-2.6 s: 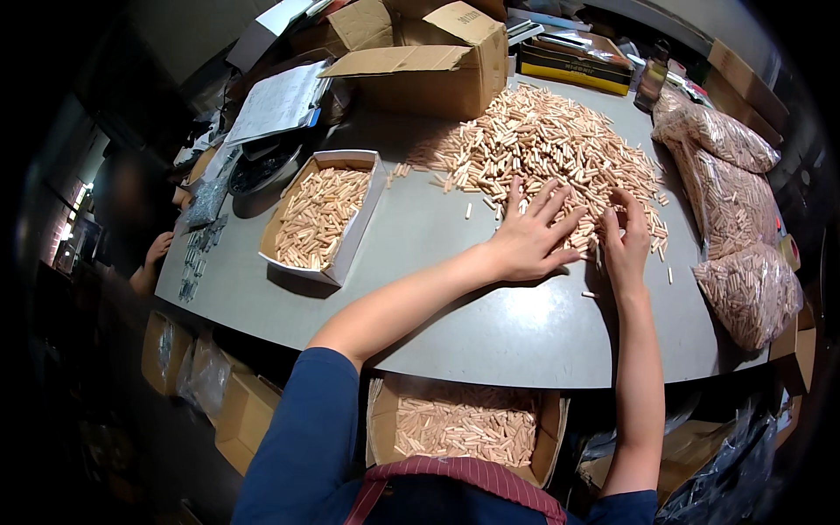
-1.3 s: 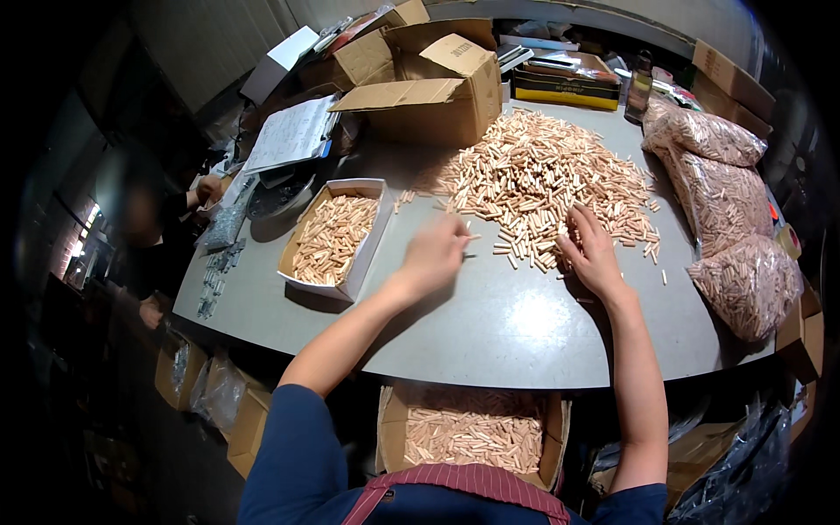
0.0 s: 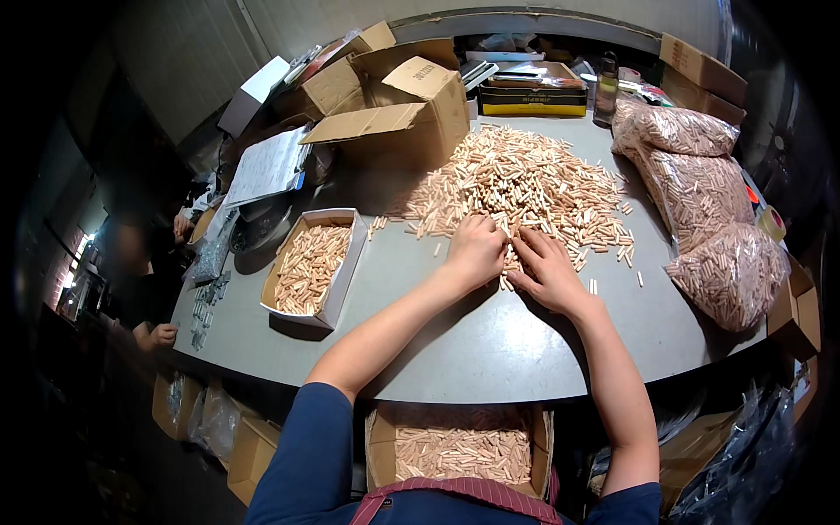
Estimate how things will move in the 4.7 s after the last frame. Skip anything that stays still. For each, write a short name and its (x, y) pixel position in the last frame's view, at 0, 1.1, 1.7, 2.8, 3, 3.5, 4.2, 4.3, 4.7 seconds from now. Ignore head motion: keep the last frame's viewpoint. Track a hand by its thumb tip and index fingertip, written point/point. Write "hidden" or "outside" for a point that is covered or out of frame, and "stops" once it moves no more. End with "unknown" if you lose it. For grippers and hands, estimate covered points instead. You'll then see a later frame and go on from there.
bunch of wooden dowels: (514, 265) (503, 260) (486, 287) (482, 334) (481, 336) stops
left hand: (503, 246)/(499, 244) (493, 234)/(488, 233) (298, 267)/(296, 264) (479, 367)/(478, 305) (480, 370)/(483, 313) (501, 300)/(498, 283) (338, 253)/(339, 238) (326, 267)/(325, 246) (449, 322)/(457, 297)
right hand: (510, 275)/(515, 236) (509, 270)/(515, 234) (476, 328)/(473, 276) (558, 225)/(557, 216) (546, 235)/(547, 223) (561, 239)/(556, 228) (561, 240)/(555, 226) (557, 241)/(550, 227) (564, 241)/(557, 226)

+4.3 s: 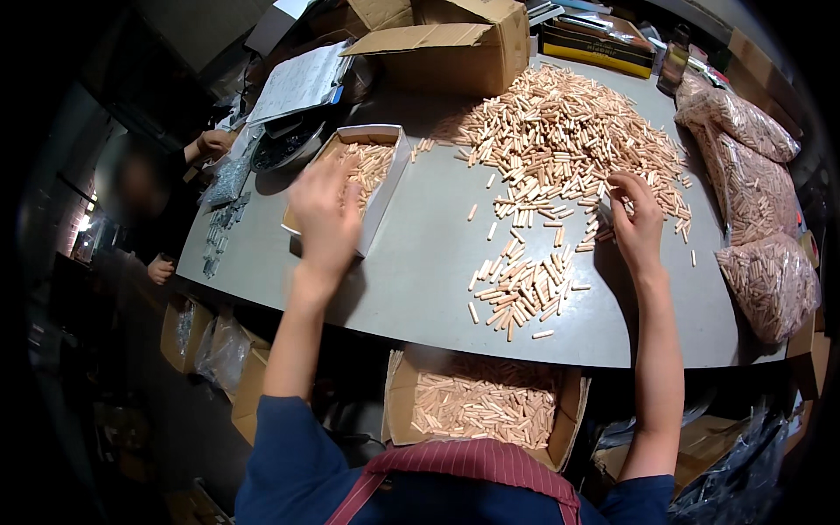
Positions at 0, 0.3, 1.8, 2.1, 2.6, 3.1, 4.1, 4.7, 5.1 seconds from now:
left hand: (362, 187)/(364, 163) (497, 263)/(509, 236) (531, 361)/(540, 287) (519, 362)/(541, 298) (441, 296)/(443, 249) (440, 308)/(456, 274) (486, 325)/(515, 303) (509, 380)/(536, 325) (478, 309)/(483, 256)

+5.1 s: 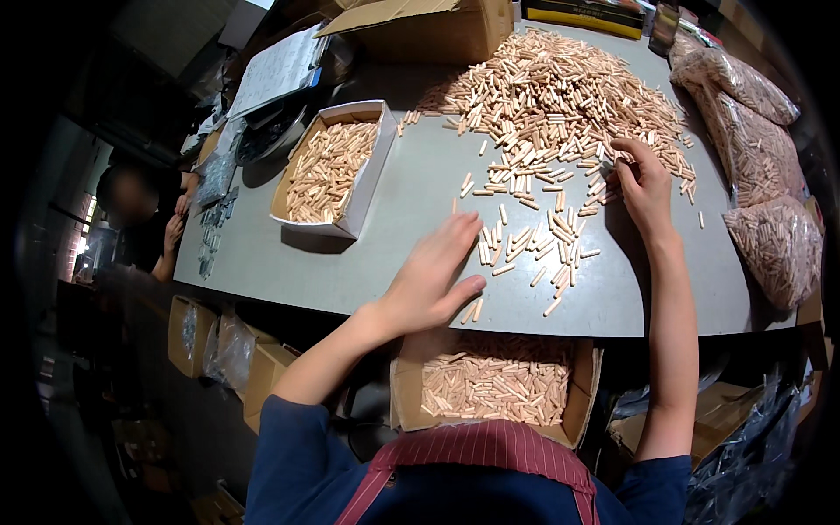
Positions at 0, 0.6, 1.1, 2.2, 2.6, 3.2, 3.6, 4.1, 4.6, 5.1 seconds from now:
bunch of wooden dowels: (538, 256) (542, 254) (543, 256) (568, 259) (572, 252) (559, 311) hidden hidden hidden hidden
left hand: (480, 284)/(481, 226) (494, 306)/(512, 243) (521, 290)/(530, 222) (503, 289)/(525, 259) (573, 268)/(589, 219) (529, 356)/(569, 301) (536, 327)/(561, 275) (567, 322)/(590, 309) (585, 206)/(594, 197) (577, 214)/(574, 201)
right hand: (621, 161)/(615, 144) (622, 155)/(617, 139) (622, 151)/(620, 133) (618, 155)/(614, 140) (621, 152)/(620, 135) (622, 151)/(621, 135) (625, 148)/(624, 133) (630, 145)/(626, 134) (637, 150)/(633, 133) (636, 152)/(632, 134)

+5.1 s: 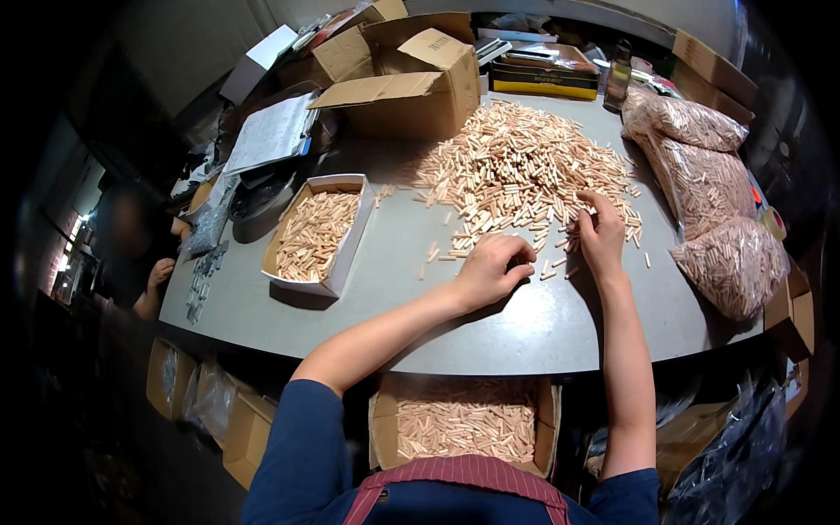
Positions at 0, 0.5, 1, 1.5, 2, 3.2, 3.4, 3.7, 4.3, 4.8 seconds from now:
bunch of wooden dowels: hidden hidden hidden hidden hidden hidden hidden (490, 247) (502, 244) (502, 274)
left hand: (529, 272)/(526, 260) (314, 212)/(319, 202) (451, 263)/(449, 230) (452, 265)/(452, 241) (479, 286)/(476, 277) (479, 229)/(481, 219) (467, 232)/(471, 223) (356, 182)/(355, 174) (498, 277)/(480, 218) (475, 335)/(482, 278)
right hand: (583, 211)/(579, 195) (582, 213)/(576, 196) (557, 238)/(549, 229) (547, 249)/(546, 244) (508, 286)/(495, 273) (532, 255)/(528, 246) (541, 249)/(529, 228) (559, 235)/(552, 206) (547, 228)/(556, 199) (505, 285)/(500, 245)

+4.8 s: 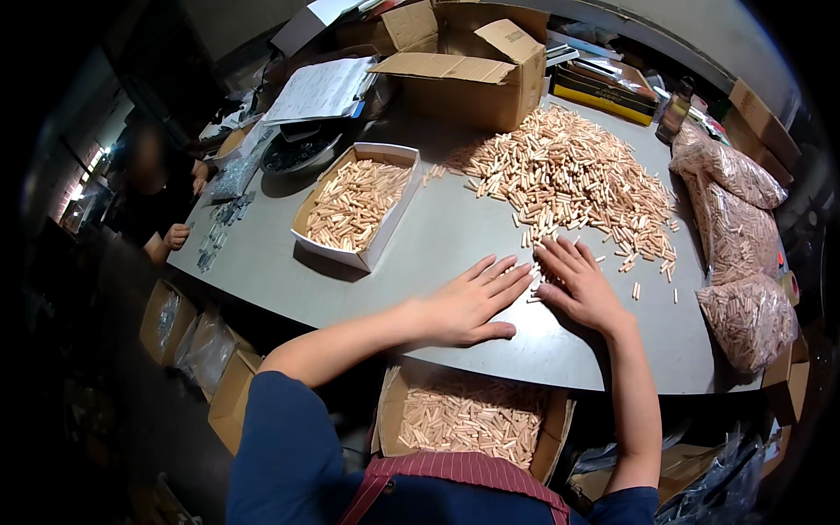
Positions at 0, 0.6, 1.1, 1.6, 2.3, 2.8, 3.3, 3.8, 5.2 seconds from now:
bunch of wooden dowels: (538, 278) (521, 292) (520, 291) (529, 289) (529, 289) (529, 289) (530, 289) (506, 292) (514, 293)
left hand: (502, 334)/(520, 279) (456, 345)/(445, 272) (463, 338)/(471, 274) (461, 313)/(476, 300) (459, 311)/(463, 302) (351, 202)/(354, 194) (447, 336)/(444, 268) (440, 327)/(449, 295) (425, 333)/(423, 326)
right hand: (540, 291)/(541, 250) (614, 231)/(614, 214) (609, 232)/(614, 213) (608, 236)/(608, 225) (610, 238)/(609, 225) (613, 240)/(612, 226) (555, 274)/(572, 234) (525, 294)/(531, 250) (561, 265)/(564, 243)

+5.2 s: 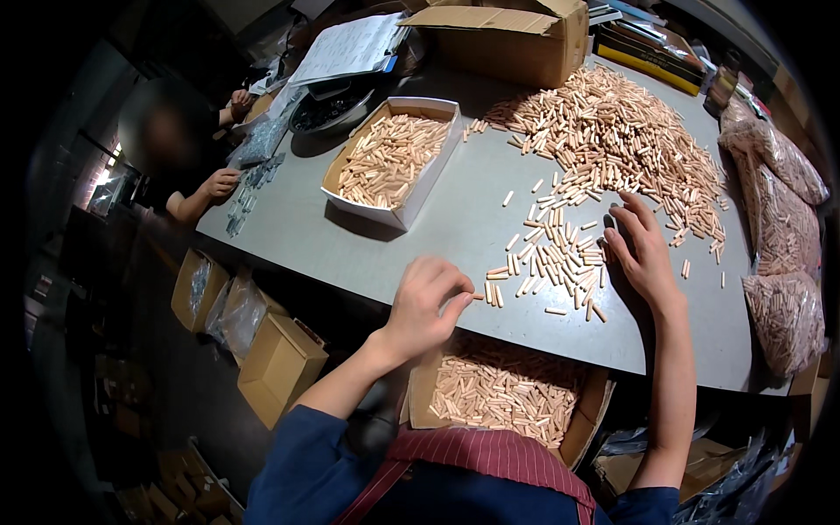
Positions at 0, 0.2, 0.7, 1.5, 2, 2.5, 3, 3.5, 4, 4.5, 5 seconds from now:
left hand: (464, 297)/(463, 290) (463, 291)/(461, 287) (463, 284)/(467, 278) (486, 300)/(498, 275) (509, 301)/(515, 262) (567, 333)/(580, 267) (509, 315)/(515, 243) (492, 332)/(499, 250) (499, 345)/(518, 272) (508, 286)/(498, 224) (498, 319)/(517, 298)
right hand: (611, 233)/(615, 210) (616, 228)/(621, 201) (618, 227)/(624, 203) (621, 226)/(627, 197) (623, 226)/(631, 195) (623, 224)/(633, 196) (626, 221)/(639, 188) (626, 221)/(638, 190) (627, 222)/(639, 191) (628, 220)/(644, 186) (628, 223)/(638, 193)

